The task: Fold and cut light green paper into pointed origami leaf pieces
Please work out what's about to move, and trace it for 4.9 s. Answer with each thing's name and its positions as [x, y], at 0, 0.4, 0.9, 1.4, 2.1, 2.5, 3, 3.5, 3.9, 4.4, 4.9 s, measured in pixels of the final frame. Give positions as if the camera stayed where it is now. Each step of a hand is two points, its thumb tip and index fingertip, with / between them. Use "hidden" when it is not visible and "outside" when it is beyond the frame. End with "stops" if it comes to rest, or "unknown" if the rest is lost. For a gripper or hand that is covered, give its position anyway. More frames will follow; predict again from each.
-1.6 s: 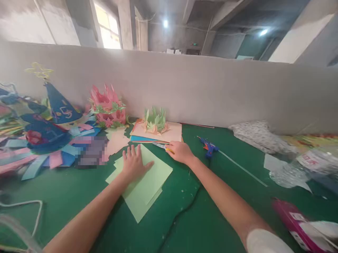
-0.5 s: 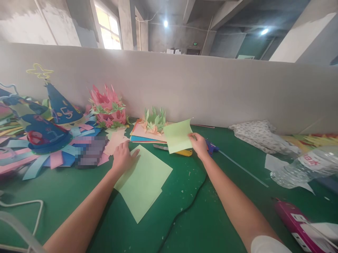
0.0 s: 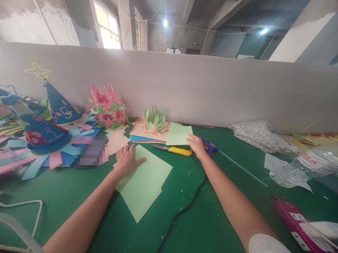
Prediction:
light green paper sheet: [179, 134] [180, 133] [171, 131] stops
light green paper sheet: [148, 173] [148, 173] [148, 173] [147, 171] [146, 175] [151, 177] [150, 177] [152, 162] [155, 167] [158, 163] [158, 163]
left hand: [145, 157]/[135, 144] [145, 157]/[136, 145] [144, 156]/[136, 145] [144, 156]/[138, 145] [145, 154]/[138, 144] [148, 155]/[140, 144] [144, 150]/[142, 144] [142, 144]/[146, 144] [156, 158]/[157, 159] [157, 155]/[155, 153] [153, 152]/[156, 154]
right hand: [188, 138]/[188, 134] [189, 137]/[191, 131] [177, 134]/[178, 128] [163, 169]/[161, 156] [156, 171]/[154, 153] [164, 159]/[165, 141] [164, 162]/[161, 164] [171, 149]/[170, 153] [168, 152]/[169, 147] [160, 164]/[160, 152] [161, 163]/[161, 152]

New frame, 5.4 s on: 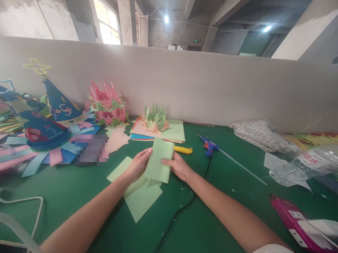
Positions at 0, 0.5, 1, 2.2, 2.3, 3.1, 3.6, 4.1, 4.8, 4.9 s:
light green paper sheet: [160, 160] [159, 160] [159, 160] [157, 160] [153, 160] [147, 164] stops
left hand: [153, 148]/[160, 148] [153, 149]/[158, 148] [153, 150]/[156, 148] [147, 151]/[151, 144] [144, 150]/[150, 150] [139, 154]/[145, 157] [138, 156]/[142, 159] [139, 156]/[142, 160] stops
right hand: [162, 160]/[162, 150] [162, 160]/[162, 149] [162, 160]/[162, 150] [162, 157]/[166, 145] [163, 157]/[170, 142] [156, 171]/[149, 172] [155, 177]/[146, 172] stops

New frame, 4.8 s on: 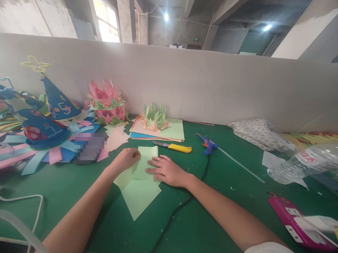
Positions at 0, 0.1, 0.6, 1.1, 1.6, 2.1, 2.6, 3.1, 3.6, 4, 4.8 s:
yellow utility knife: [173, 147] [173, 147] [173, 147] [173, 147] [173, 147] [173, 147] [173, 147] [173, 147] [173, 146] [173, 147] [175, 172]
left hand: [139, 155]/[140, 158] [139, 156]/[140, 159] [138, 156]/[139, 160] [142, 159]/[150, 159] [149, 162]/[155, 158] [155, 163]/[154, 157] [155, 162]/[157, 158] [155, 163]/[155, 156] [155, 183]/[158, 156] [152, 170]/[151, 164] [150, 160]/[157, 155]
right hand: [154, 176]/[145, 171] [154, 176]/[145, 171] [153, 177]/[145, 171] [153, 178]/[145, 172] [156, 179]/[153, 178] [159, 157]/[155, 156] [160, 153]/[155, 150] [165, 180]/[161, 187] [178, 150]/[173, 140] [179, 152]/[173, 143] [183, 171]/[173, 169]

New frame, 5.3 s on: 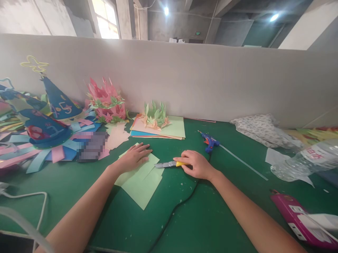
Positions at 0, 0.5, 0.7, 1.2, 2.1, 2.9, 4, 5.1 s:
yellow utility knife: [176, 164] [176, 163] [175, 162] [168, 163] [171, 159] [156, 150] [180, 137] [181, 140]
light green paper sheet: [142, 162] [142, 162] [142, 162] [143, 165] [143, 164] [143, 164] [144, 163] [148, 163]
right hand: [183, 164]/[174, 160] [183, 163]/[174, 159] [182, 163]/[173, 158] [174, 166]/[167, 161] [176, 161]/[170, 157] [159, 152]/[155, 149] [179, 137]/[181, 137] [154, 185]/[151, 155]

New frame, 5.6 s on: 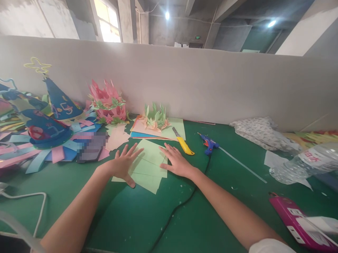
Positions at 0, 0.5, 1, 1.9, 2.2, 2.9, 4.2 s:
light green paper sheet: [149, 159] [148, 169] [148, 176] [152, 167] [152, 168] [155, 160] [159, 168]
pile of light green paper sheets: [144, 178] [147, 180] [147, 185] [150, 175] [149, 177] [136, 168] [136, 168]
left hand: [137, 186]/[145, 149] [138, 187]/[147, 151] [139, 192]/[151, 155] [147, 181]/[153, 152] [150, 173]/[152, 153] [154, 152]/[153, 152] [158, 156]/[156, 156]
right hand: [160, 166]/[160, 148] [159, 186]/[151, 160] [155, 198]/[148, 163] [162, 178]/[156, 165] [161, 167]/[161, 169] [167, 151]/[172, 141] [160, 162]/[156, 159]

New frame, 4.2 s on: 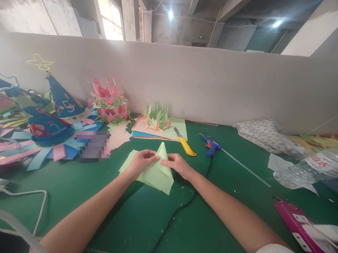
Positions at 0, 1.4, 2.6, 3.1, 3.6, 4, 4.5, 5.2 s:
light green paper sheet: [160, 168] [163, 167] [164, 174] [163, 176] [162, 181] [161, 184] [160, 188] [162, 177]
left hand: [159, 156]/[157, 155] [160, 163]/[157, 158] [160, 165]/[161, 165] [159, 167]/[163, 164] [157, 171]/[165, 162] [156, 173]/[166, 162] [154, 175]/[168, 163] [155, 170]/[166, 153]
right hand: [161, 162]/[157, 159] [161, 161]/[160, 158] [164, 156]/[165, 158] [166, 153]/[168, 157] stops

